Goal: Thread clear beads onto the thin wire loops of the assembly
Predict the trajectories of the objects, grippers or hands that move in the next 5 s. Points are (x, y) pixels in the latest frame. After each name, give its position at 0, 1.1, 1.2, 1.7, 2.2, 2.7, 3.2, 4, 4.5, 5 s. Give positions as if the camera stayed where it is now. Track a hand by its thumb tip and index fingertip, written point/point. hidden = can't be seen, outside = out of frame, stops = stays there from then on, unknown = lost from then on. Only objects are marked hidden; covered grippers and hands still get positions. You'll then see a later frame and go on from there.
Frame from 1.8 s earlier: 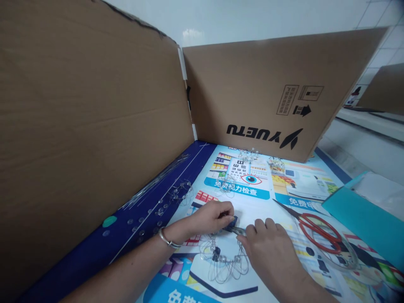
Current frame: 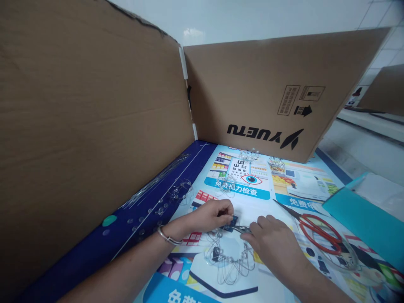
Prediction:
left hand: (231, 219)/(230, 219) (232, 220)/(231, 222) (232, 221)/(231, 223) (231, 222)/(232, 224) (231, 222)/(233, 225) (232, 222)/(233, 226) (230, 220)/(231, 223) (232, 222)/(234, 224) (232, 228)/(237, 220) (227, 230)/(234, 224)

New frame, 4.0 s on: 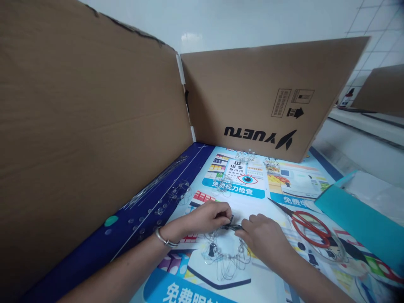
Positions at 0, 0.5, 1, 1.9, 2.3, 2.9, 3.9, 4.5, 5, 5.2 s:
left hand: (228, 219)/(229, 222) (227, 225)/(232, 218) (222, 227)/(229, 221) (220, 228)/(229, 224) (226, 220)/(226, 226) (221, 218)/(225, 224) (224, 219)/(224, 229) stops

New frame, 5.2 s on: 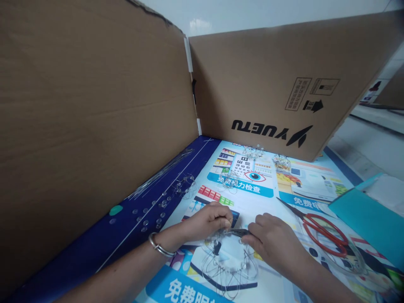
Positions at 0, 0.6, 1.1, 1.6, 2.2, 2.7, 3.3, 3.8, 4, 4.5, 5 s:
left hand: (231, 221)/(230, 231) (230, 220)/(229, 227) (231, 219)/(230, 226) (231, 219)/(229, 226) (231, 220)/(230, 226) (230, 222)/(230, 227) (229, 220)/(229, 225) (229, 220)/(229, 225) (229, 220)/(229, 224) stops

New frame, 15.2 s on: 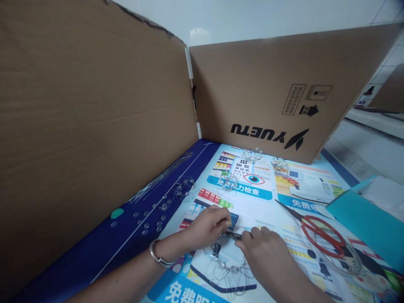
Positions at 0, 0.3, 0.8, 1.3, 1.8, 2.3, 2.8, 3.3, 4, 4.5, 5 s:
right hand: (242, 241)/(247, 245) (242, 241)/(247, 245) (249, 246)/(256, 250) (249, 246)/(259, 250) (247, 243)/(256, 248) (245, 244)/(252, 247) stops

